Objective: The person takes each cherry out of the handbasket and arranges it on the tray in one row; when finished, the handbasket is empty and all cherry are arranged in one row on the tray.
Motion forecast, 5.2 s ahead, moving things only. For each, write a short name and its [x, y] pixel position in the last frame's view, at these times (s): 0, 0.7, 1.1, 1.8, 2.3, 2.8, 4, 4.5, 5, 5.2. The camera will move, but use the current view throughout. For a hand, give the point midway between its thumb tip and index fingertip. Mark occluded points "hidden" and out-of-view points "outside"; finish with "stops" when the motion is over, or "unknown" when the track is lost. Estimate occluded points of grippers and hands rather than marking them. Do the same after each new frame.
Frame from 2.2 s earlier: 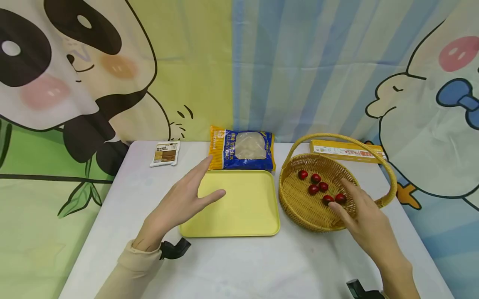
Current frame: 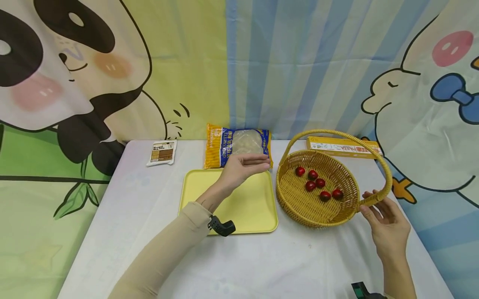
red cherry: [299, 171] [299, 171] hidden hidden hidden hidden hidden [314, 170] [310, 170] [305, 170]
left hand: [267, 162] [296, 161] [311, 164] [315, 164] [315, 164] [304, 166] [301, 169] [316, 172] [311, 171] [304, 171]

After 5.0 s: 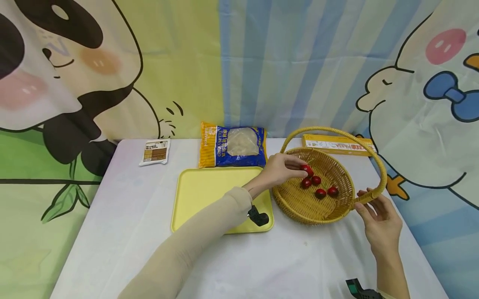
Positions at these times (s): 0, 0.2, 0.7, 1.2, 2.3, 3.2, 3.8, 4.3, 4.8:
red cherry: [306, 169] [301, 169] [263, 170] [219, 170] [193, 180] [189, 180] stops
left hand: [307, 170] [300, 170] [261, 170] [217, 170] [192, 181] [189, 174] [209, 165] [265, 160] [301, 161]

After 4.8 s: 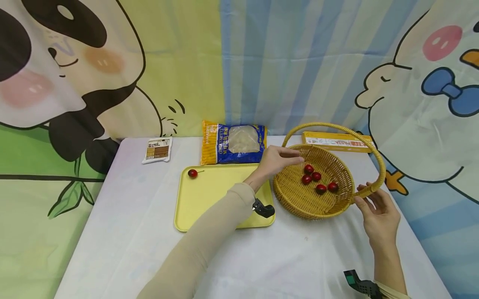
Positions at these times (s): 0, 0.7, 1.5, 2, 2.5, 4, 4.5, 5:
red cherry: [306, 179] [306, 179] [306, 179] [306, 180] [305, 181] [253, 173] [218, 172] [208, 170]
left hand: [301, 157] [311, 167] [308, 178] [308, 176] [309, 176] [253, 174] [217, 172] [207, 171]

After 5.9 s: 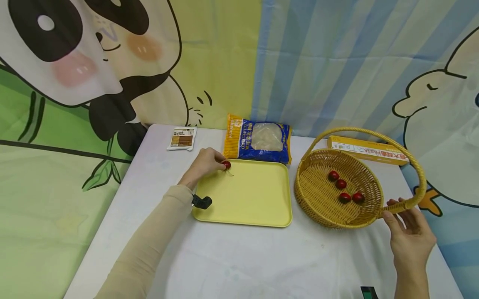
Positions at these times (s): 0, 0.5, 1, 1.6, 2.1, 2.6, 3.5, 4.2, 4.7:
left hand: [224, 164] [241, 157] [294, 163] [333, 166] [339, 166] [336, 167] [336, 171] [336, 174] [335, 176]

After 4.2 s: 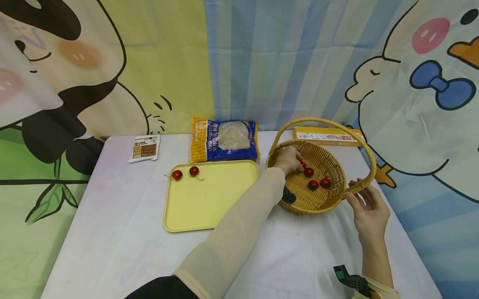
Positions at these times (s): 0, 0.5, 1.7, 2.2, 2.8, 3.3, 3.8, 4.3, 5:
red cherry: [302, 165] [303, 166] [304, 164] [302, 159] [288, 165] [255, 167] [220, 167] [209, 169] [208, 170]
left hand: [303, 164] [302, 166] [304, 166] [304, 160] [290, 166] [256, 168] [221, 169] [209, 170] [210, 172]

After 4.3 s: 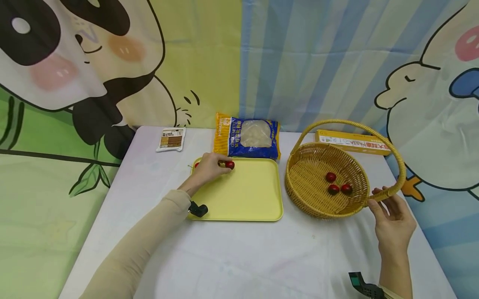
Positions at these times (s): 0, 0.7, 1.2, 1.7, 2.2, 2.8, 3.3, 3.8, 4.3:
left hand: [230, 166] [230, 167] [245, 156] [301, 156] [324, 160] [328, 163] [333, 170] stops

